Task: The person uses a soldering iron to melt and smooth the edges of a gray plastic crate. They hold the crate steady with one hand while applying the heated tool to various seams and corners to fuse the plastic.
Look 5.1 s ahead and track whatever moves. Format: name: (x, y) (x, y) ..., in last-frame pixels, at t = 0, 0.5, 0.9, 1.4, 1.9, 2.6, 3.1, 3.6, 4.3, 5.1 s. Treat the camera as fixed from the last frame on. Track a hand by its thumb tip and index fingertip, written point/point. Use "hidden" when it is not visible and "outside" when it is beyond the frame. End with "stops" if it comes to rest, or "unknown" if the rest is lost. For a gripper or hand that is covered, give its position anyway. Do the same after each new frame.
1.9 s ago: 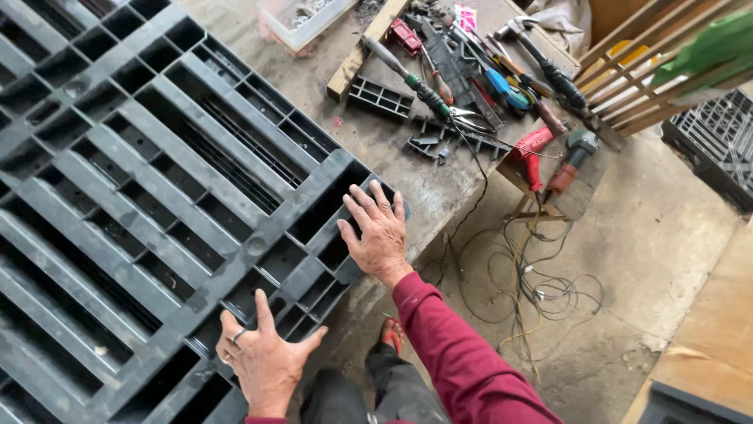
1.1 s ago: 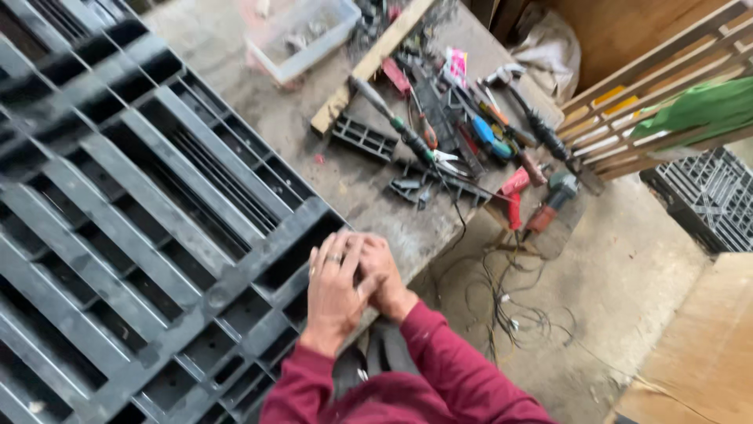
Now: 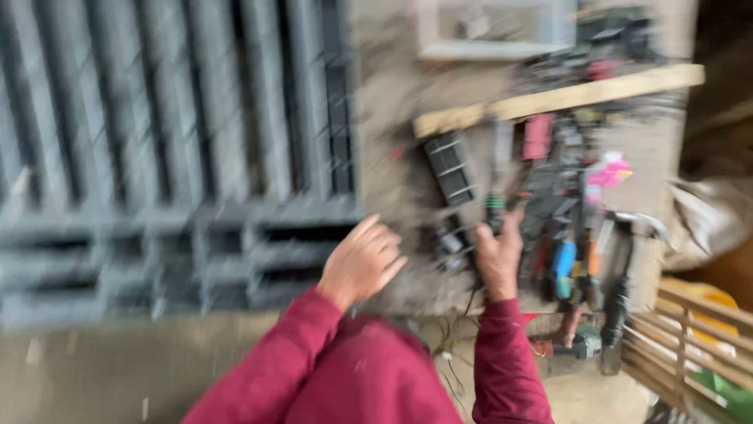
soldering iron with green and black handle: (495, 194) (383, 300) (343, 335) (318, 322) (314, 304) (317, 305) (303, 300) (299, 305) (264, 285) (272, 287)
left hand: (402, 263)/(395, 255) (272, 326)/(277, 325) (248, 313)/(262, 315) (249, 311)/(261, 322) (244, 310)/(256, 316) (226, 319)/(245, 327) (217, 313)/(241, 320) (224, 303)/(185, 282) (248, 305)/(212, 245) (244, 303)/(206, 243)
right hand: (483, 226)/(492, 212) (402, 344)/(411, 306) (390, 367)/(380, 320) (364, 351)/(354, 311) (371, 334)/(344, 296) (364, 321)/(349, 294) (343, 312)/(338, 285) (335, 321)/(339, 288) (296, 306)/(315, 278) (319, 313)/(316, 276)

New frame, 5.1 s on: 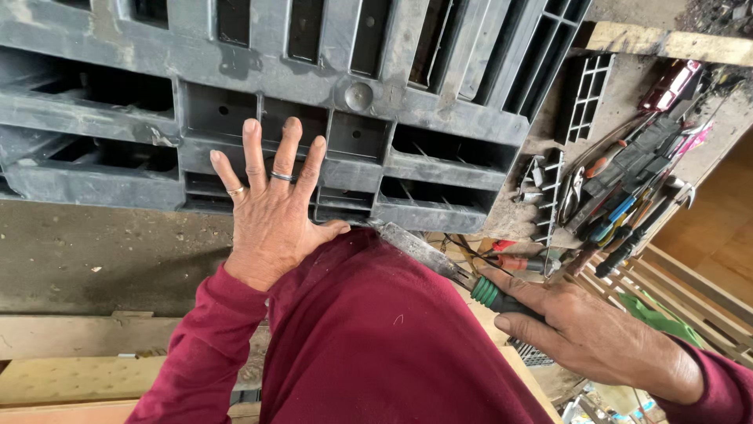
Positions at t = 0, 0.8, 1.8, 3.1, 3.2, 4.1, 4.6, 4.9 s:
soldering iron with green and black handle: (468, 281) (464, 271) (456, 286) (474, 277) (473, 275) (468, 283) (463, 254) (458, 258)
left hand: (348, 234)/(321, 140) (349, 233)/(324, 140) (341, 234)/(314, 134) (344, 232)/(317, 135) (344, 231)/(318, 135) (329, 199)/(326, 139) (314, 170)/(305, 136) (296, 163)/(280, 139)
right hand: (503, 322)/(482, 258) (498, 304)/(497, 263) (485, 325)/(469, 261) (508, 312)/(499, 266) (506, 311)/(500, 266) (491, 328)/(490, 260) (513, 296)/(502, 259) (533, 292)/(481, 240)

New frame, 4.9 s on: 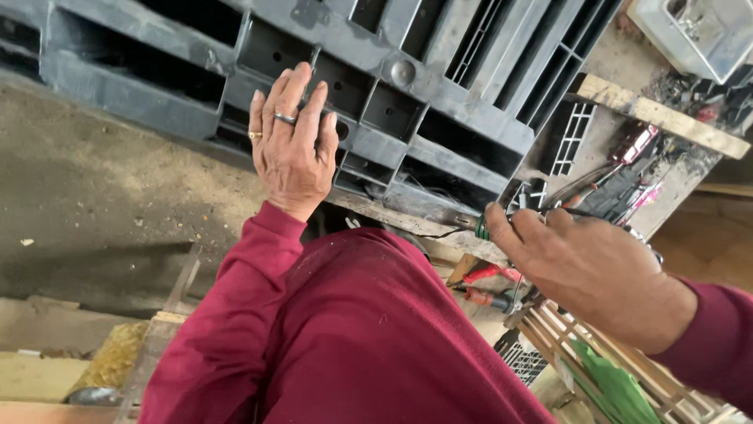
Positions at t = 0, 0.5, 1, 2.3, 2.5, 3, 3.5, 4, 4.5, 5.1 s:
soldering iron with green and black handle: (471, 224) (470, 206) (476, 208) (467, 195) (462, 192) (475, 189) (469, 184) (474, 198) stops
left hand: (331, 115)/(321, 88) (320, 115)/(319, 107) (319, 114)/(318, 105) (315, 110)/(314, 101) (317, 110)/(314, 103) (318, 113)/(314, 104) (317, 114)/(313, 105) (312, 113)/(308, 104) stops
right hand: (540, 255)/(495, 205) (556, 208)/(490, 187) (563, 203)/(493, 184) (561, 192)/(486, 172) (553, 188)/(480, 166) (564, 181)/(489, 162) (554, 178)/(483, 157) (561, 195)/(491, 172) (536, 211)/(489, 170) (554, 187)/(488, 168)

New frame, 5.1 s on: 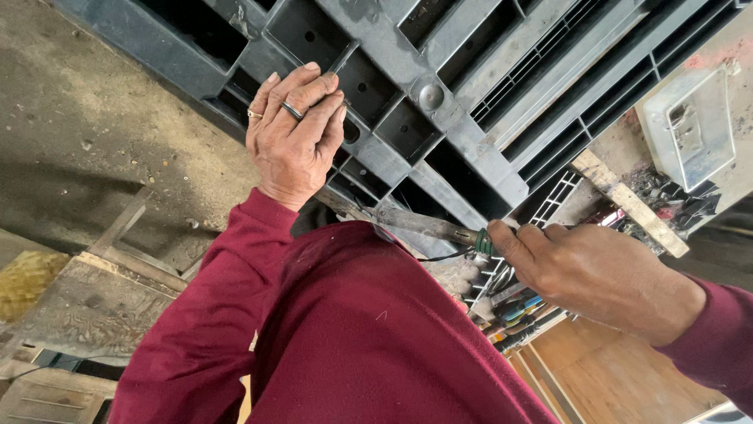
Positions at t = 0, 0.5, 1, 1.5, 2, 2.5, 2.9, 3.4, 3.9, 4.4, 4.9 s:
soldering iron with green and black handle: (469, 238) (470, 240) (463, 298) (397, 300) (338, 287) (361, 287) (353, 280) (353, 262) (338, 261) (319, 275) (318, 236)
left hand: (342, 104)/(340, 96) (339, 105)/(339, 86) (376, 136)/(391, 95) (358, 178)/(427, 94) (358, 159)/(439, 96) (353, 151)/(439, 89) (365, 146)/(452, 87) (379, 148)/(461, 79) (384, 132)/(474, 73) (395, 131)/(500, 69) (412, 121)/(526, 66)
right hand: (551, 258)/(496, 219) (541, 269)/(499, 222) (461, 342)/(476, 304) (374, 337)/(375, 312) (327, 328)/(307, 302) (353, 325)/(321, 301) (344, 316)/(314, 290) (337, 299)/(313, 268) (325, 299)/(299, 265) (302, 309)/(281, 275) (291, 272)/(279, 234)

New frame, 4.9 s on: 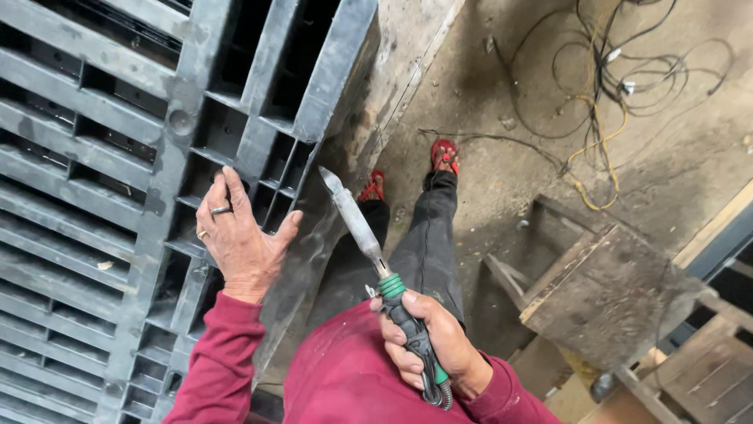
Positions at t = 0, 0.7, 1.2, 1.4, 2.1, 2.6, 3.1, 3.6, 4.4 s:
soldering iron with green and black handle: (384, 272) (372, 264) (362, 281) (366, 275) (374, 272) (374, 271) (370, 271) (368, 271) (377, 272)
left hand: (300, 211)/(225, 169) (297, 200)/(227, 161) (289, 140)/(286, 117) (313, 113)/(316, 91) (314, 106)/(311, 86) (317, 105)/(314, 86) (321, 105)/(317, 85) (320, 106)/(317, 85) (310, 109)/(312, 91)
right hand: (410, 293)/(375, 305) (395, 285)/(362, 299) (379, 305)/(351, 317) (383, 302)/(354, 311) (393, 299)/(360, 306) (391, 296)/(359, 305) (384, 296)/(354, 306) (380, 295)/(350, 305) (394, 301)/(367, 307)

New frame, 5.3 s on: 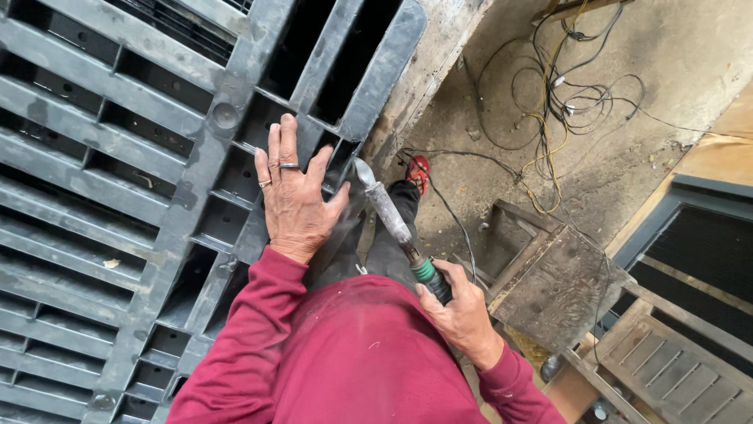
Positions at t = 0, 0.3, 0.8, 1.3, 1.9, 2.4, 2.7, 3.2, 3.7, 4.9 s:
soldering iron with green and black handle: (415, 258) (415, 255) (419, 255) (434, 243) (443, 233) (448, 238) (446, 240) (457, 216) (448, 225) (422, 260)
left hand: (347, 188)/(329, 149) (346, 189)/(328, 149) (346, 189)/(328, 151) (344, 190)/(327, 152) (344, 193)/(328, 155) (300, 111)/(279, 86) (320, 86)/(277, 55) (319, 85)/(277, 52) (360, 114)/(352, 76) (399, 81)/(412, 45)
right hand: (418, 288)/(436, 260) (419, 285)/(435, 257) (423, 284)/(438, 257) (444, 270)/(452, 242) (458, 260)/(461, 231) (462, 275)/(453, 251) (469, 277)/(465, 228) (488, 259)/(475, 199) (477, 268)/(464, 211) (446, 287)/(425, 278)

